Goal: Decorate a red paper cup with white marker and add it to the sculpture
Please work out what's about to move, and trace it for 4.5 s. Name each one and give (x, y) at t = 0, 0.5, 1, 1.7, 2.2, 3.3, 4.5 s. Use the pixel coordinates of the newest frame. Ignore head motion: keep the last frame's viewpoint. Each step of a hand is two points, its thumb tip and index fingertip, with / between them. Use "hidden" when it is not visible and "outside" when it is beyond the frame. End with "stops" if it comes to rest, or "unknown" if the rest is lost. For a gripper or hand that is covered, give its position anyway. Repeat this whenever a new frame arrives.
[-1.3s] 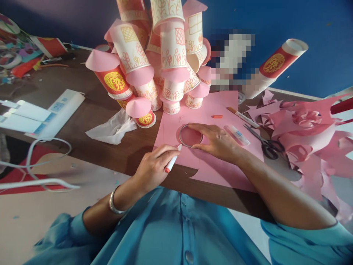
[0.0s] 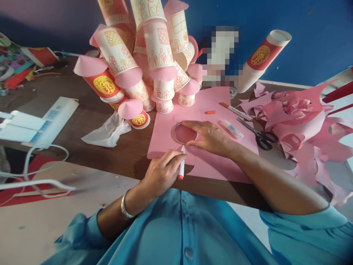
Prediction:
white marker with red end: (182, 163) (183, 163) (184, 163) (187, 163) (177, 174) (160, 150) (180, 113)
red marker cap: (210, 113) (210, 113) (210, 113) (210, 113) (210, 113) (211, 112) (209, 120)
left hand: (174, 159)/(186, 157) (176, 159)/(188, 157) (176, 159)/(188, 157) (179, 159)/(192, 157) (176, 173)/(185, 165) (161, 146)/(172, 143) (184, 112)/(185, 113)
right hand: (188, 142)/(178, 122) (190, 135)/(179, 122) (188, 140)/(178, 121) (188, 140)/(178, 123) (187, 141)/(178, 122) (213, 114)/(210, 107) (213, 118)/(208, 122)

